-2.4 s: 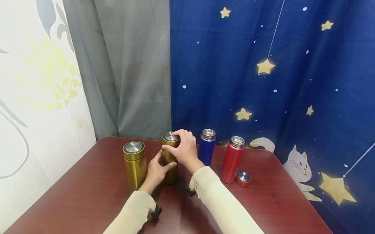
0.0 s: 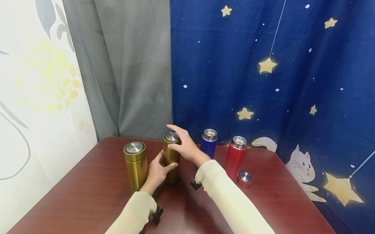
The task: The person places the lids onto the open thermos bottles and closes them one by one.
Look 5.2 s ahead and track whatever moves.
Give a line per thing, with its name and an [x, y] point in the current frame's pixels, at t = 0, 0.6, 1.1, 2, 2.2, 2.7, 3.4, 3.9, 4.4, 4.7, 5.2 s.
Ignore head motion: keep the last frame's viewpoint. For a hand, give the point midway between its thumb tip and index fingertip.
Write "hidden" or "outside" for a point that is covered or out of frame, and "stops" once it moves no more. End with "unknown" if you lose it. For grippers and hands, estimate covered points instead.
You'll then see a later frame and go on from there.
left hand: [168, 155] [168, 155] [169, 155] [169, 155] [168, 155] [169, 155] [169, 155] [167, 155] [165, 156] [164, 159] [162, 163]
right hand: [165, 136] [166, 140] [165, 141] [166, 140] [165, 140] [164, 140] [164, 139] [171, 140] [177, 144] [178, 147] [181, 156]

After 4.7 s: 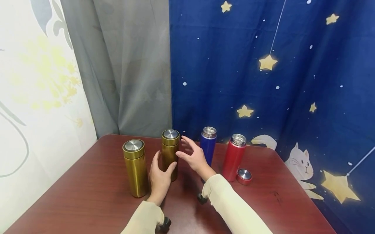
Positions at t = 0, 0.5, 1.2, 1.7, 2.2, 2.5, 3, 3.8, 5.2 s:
left hand: [163, 157] [161, 161] [165, 167] [172, 167] [182, 164] [185, 161] [190, 157] [199, 152] [201, 149]
right hand: [177, 146] [180, 154] [188, 165] [192, 170] [195, 172] [196, 172] [198, 175] [203, 179] [204, 183]

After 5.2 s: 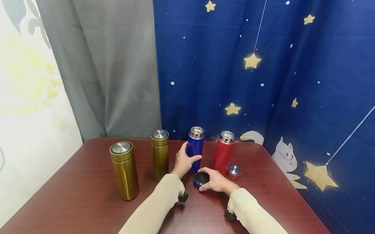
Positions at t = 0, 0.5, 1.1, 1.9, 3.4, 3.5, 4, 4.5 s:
blue thermos lid with black top: [201, 180] [200, 178] [204, 169] [205, 166] [201, 138] [200, 137] [200, 135] [199, 134]
blue thermos bottle: [195, 150] [194, 152] [193, 153] [191, 154] stops
left hand: [191, 148] [190, 150] [189, 152] [187, 152] stops
right hand: [195, 181] [194, 178] [196, 168] [199, 164] [201, 138] [200, 137] [199, 133] [197, 132]

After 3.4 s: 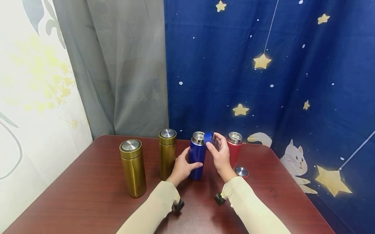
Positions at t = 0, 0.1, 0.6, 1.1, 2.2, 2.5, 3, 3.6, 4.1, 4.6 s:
blue thermos lid with black top: [209, 138] [208, 137] [208, 135] [207, 134] [201, 133] stops
right hand: [208, 138] [208, 137] [207, 133] [204, 132] [195, 130] [194, 133] [195, 136] [194, 136] stops

